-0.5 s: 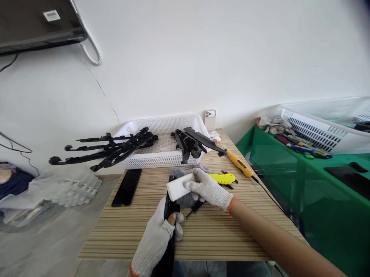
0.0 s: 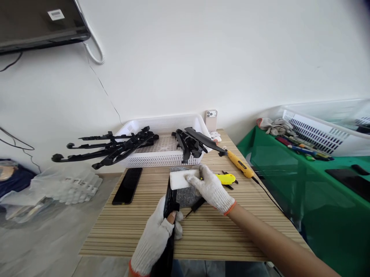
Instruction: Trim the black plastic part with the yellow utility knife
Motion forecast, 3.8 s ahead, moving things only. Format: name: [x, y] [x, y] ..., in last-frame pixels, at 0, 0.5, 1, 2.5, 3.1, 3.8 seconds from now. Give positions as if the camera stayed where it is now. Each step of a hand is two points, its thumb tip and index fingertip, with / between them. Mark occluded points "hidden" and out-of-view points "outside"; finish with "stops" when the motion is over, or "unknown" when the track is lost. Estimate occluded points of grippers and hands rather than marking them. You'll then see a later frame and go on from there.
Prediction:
white rectangular sponge block: [184, 179] [175, 191] [179, 182] [182, 179] [175, 189] [171, 190]
long black plastic part: [169, 232] [169, 235] [170, 233] [170, 235] [170, 234] [173, 221]
right hand: [186, 178]/[193, 174] [182, 186]/[182, 181] [186, 178]/[186, 171] [188, 176]/[189, 170] [179, 193]/[180, 181] [176, 196]/[178, 191]

